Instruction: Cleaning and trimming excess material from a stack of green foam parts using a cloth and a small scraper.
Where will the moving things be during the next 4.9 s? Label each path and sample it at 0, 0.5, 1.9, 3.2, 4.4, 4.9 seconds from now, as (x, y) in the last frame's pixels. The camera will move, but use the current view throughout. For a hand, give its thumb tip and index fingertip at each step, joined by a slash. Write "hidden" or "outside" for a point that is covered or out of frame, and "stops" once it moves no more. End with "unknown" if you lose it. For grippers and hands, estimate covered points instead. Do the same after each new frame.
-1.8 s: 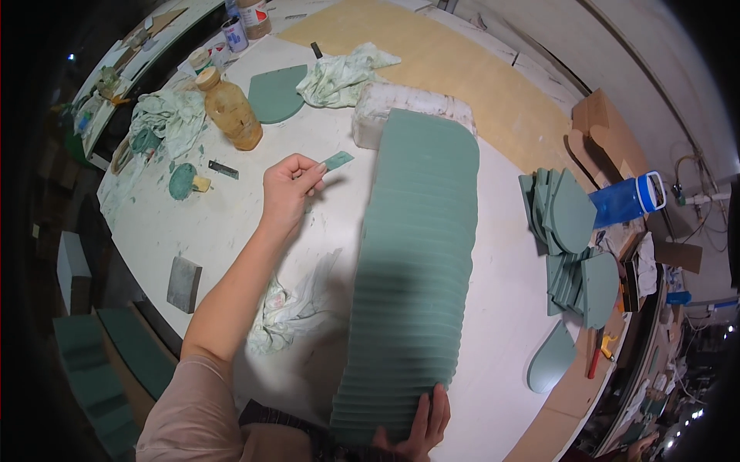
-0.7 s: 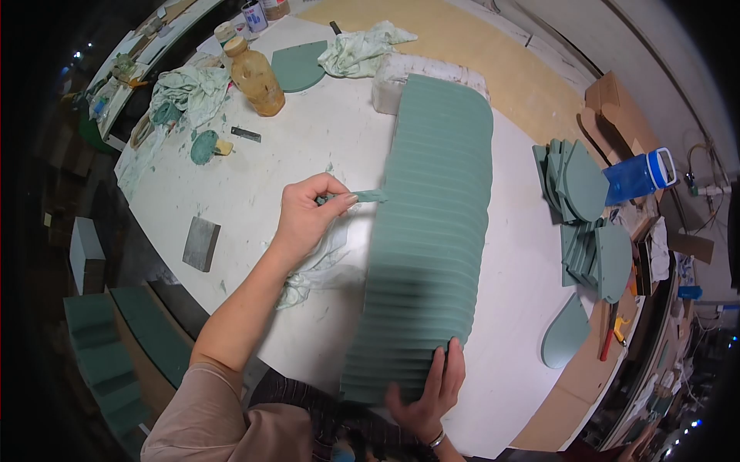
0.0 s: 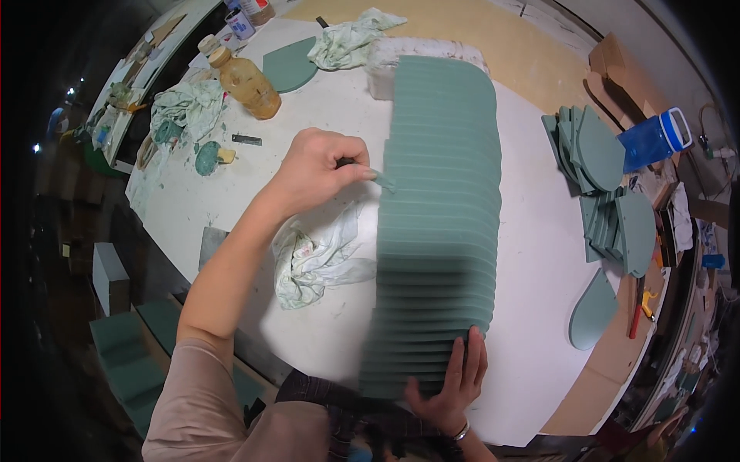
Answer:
small green-coated scraper blade: (377, 178) (390, 173) (433, 201) (456, 178) (501, 188) (418, 169)
left hand: (367, 173)/(356, 171) (375, 167)/(364, 164) (418, 193)/(410, 187) (443, 166)/(426, 163) (489, 170)/(490, 160) (403, 159)/(390, 162)
right hand: (415, 375)/(459, 339) (414, 376)/(459, 337) (408, 373)/(451, 339) stops

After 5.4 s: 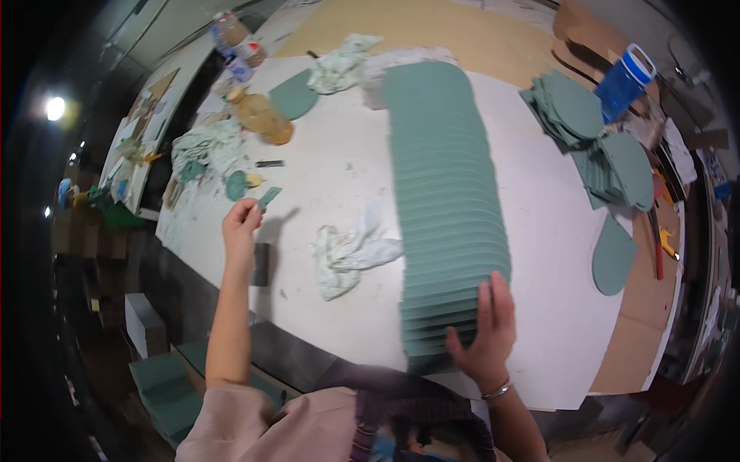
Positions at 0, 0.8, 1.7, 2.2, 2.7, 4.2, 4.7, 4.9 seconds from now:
small green-coated scraper blade: (267, 199) (236, 199) stops
green-stained white cloth: (351, 253) (363, 254) (477, 263) (438, 295) (455, 274) (366, 271) stops
left hand: (261, 207)/(264, 206) (354, 258)/(369, 248) (452, 275)/(475, 270) (391, 302)/(415, 301) (423, 291)/(442, 282) (343, 233)/(345, 221) (237, 227)/(239, 222) (229, 221)/(230, 218)
right hand: (458, 328)/(487, 283) (474, 323)/(497, 284) (458, 337)/(513, 291) (459, 350)/(511, 300) (453, 348)/(508, 300) (466, 354)/(505, 312) (471, 343)/(506, 315) (483, 352)/(512, 321)

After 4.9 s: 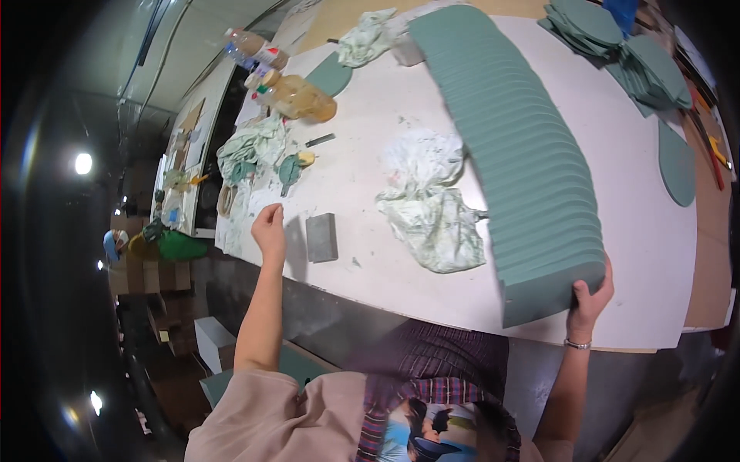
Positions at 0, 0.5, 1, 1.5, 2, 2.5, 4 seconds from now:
small green-coated scraper blade: (286, 188) (283, 176) (294, 134) (577, 166) (593, 179) (592, 183) (600, 218)
left hand: (280, 208)/(280, 206) (287, 182)/(283, 186) (291, 147)/(290, 148) (565, 145)/(555, 140) (583, 160)/(583, 150) (583, 161)/(583, 151) (590, 199)/(587, 190)
right hand: (576, 280)/(596, 245) (578, 276)/(599, 249) (567, 277)/(590, 248) (554, 276)/(585, 247) stops

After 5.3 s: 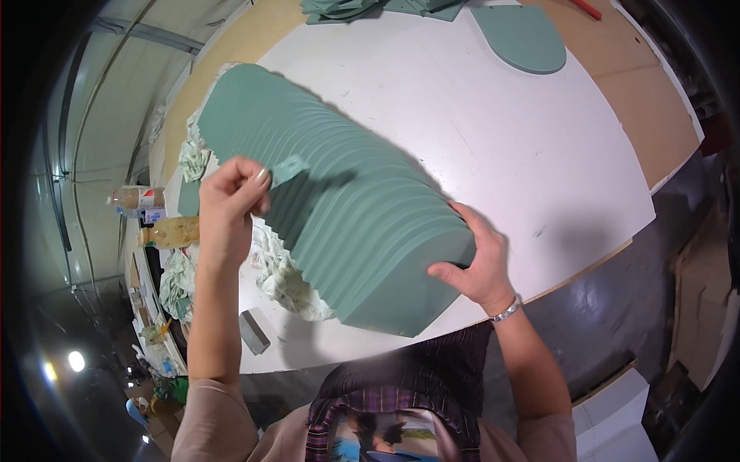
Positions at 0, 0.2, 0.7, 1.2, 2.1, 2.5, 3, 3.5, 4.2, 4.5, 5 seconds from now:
small green-coated scraper blade: (284, 171) (250, 221) (289, 271) (349, 260) (386, 202) (386, 204) (374, 209) (368, 207) (411, 191) (409, 197) (314, 181)
left hand: (262, 172)/(262, 182) (234, 225)/(241, 227) (280, 280)/(281, 284) (333, 270)/(326, 279) (367, 210)/(352, 206) (363, 206)/(349, 202) (354, 211)/(338, 211) (348, 209)/(334, 208) (386, 193)/(375, 185) (391, 205)/(374, 204) (298, 189)/(290, 199)
right hand: (423, 269)/(455, 203) (425, 268)/(454, 203) (427, 277)/(454, 211) (431, 279)/(458, 207) (423, 285)/(453, 209) (423, 284)/(452, 208) unknown

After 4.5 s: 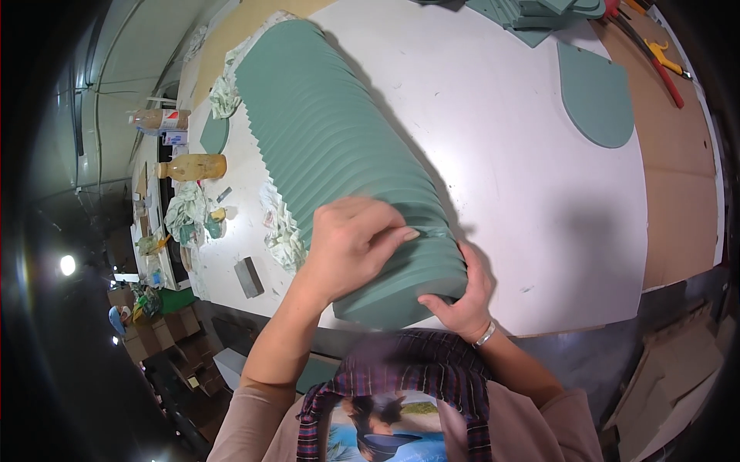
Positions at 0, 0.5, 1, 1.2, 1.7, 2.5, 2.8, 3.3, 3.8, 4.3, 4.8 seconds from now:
small green-coated scraper blade: (425, 232) (342, 183) (347, 153) (356, 149) (362, 156) (300, 126) (307, 113) (320, 105) (316, 101) (321, 105) (273, 101)
left hand: (408, 233)/(392, 229) (326, 188)/(316, 193) (329, 153)/(317, 159) (340, 151)/(328, 155) (339, 158)/(328, 161) (286, 129)/(282, 140) (288, 118)/(283, 127) (304, 107)/(295, 114) (300, 105)/(293, 112) (305, 107)/(297, 111) (262, 108)/(262, 116)
right hand: (415, 296)/(463, 240) (418, 297)/(463, 241) (418, 299)/(464, 242) (418, 299)/(463, 242) (420, 298)/(464, 241) (427, 303)/(468, 246) (427, 307)/(470, 249) stops

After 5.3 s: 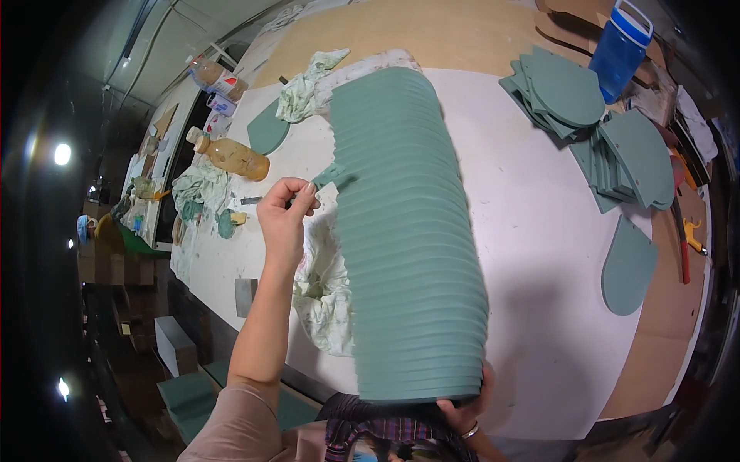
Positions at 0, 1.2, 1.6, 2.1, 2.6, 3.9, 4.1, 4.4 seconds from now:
small green-coated scraper blade: (325, 178) (364, 150) (361, 150) (383, 162) (383, 167) (312, 214) (327, 221) (330, 236)
left hand: (310, 185)/(311, 191) (349, 148)/(341, 150) (345, 151)/(339, 152) (366, 159)/(361, 157) (365, 164)/(358, 162) (297, 219)/(297, 224) (312, 225)/(313, 229) (315, 240)/(315, 243)
right hand: (431, 404)/(485, 366) (443, 405)/(492, 368) (444, 406)/(493, 368) (444, 406)/(493, 370) (443, 406)/(493, 368) (444, 400)/(491, 365) (450, 399)/(498, 364) (451, 396)/(497, 362)

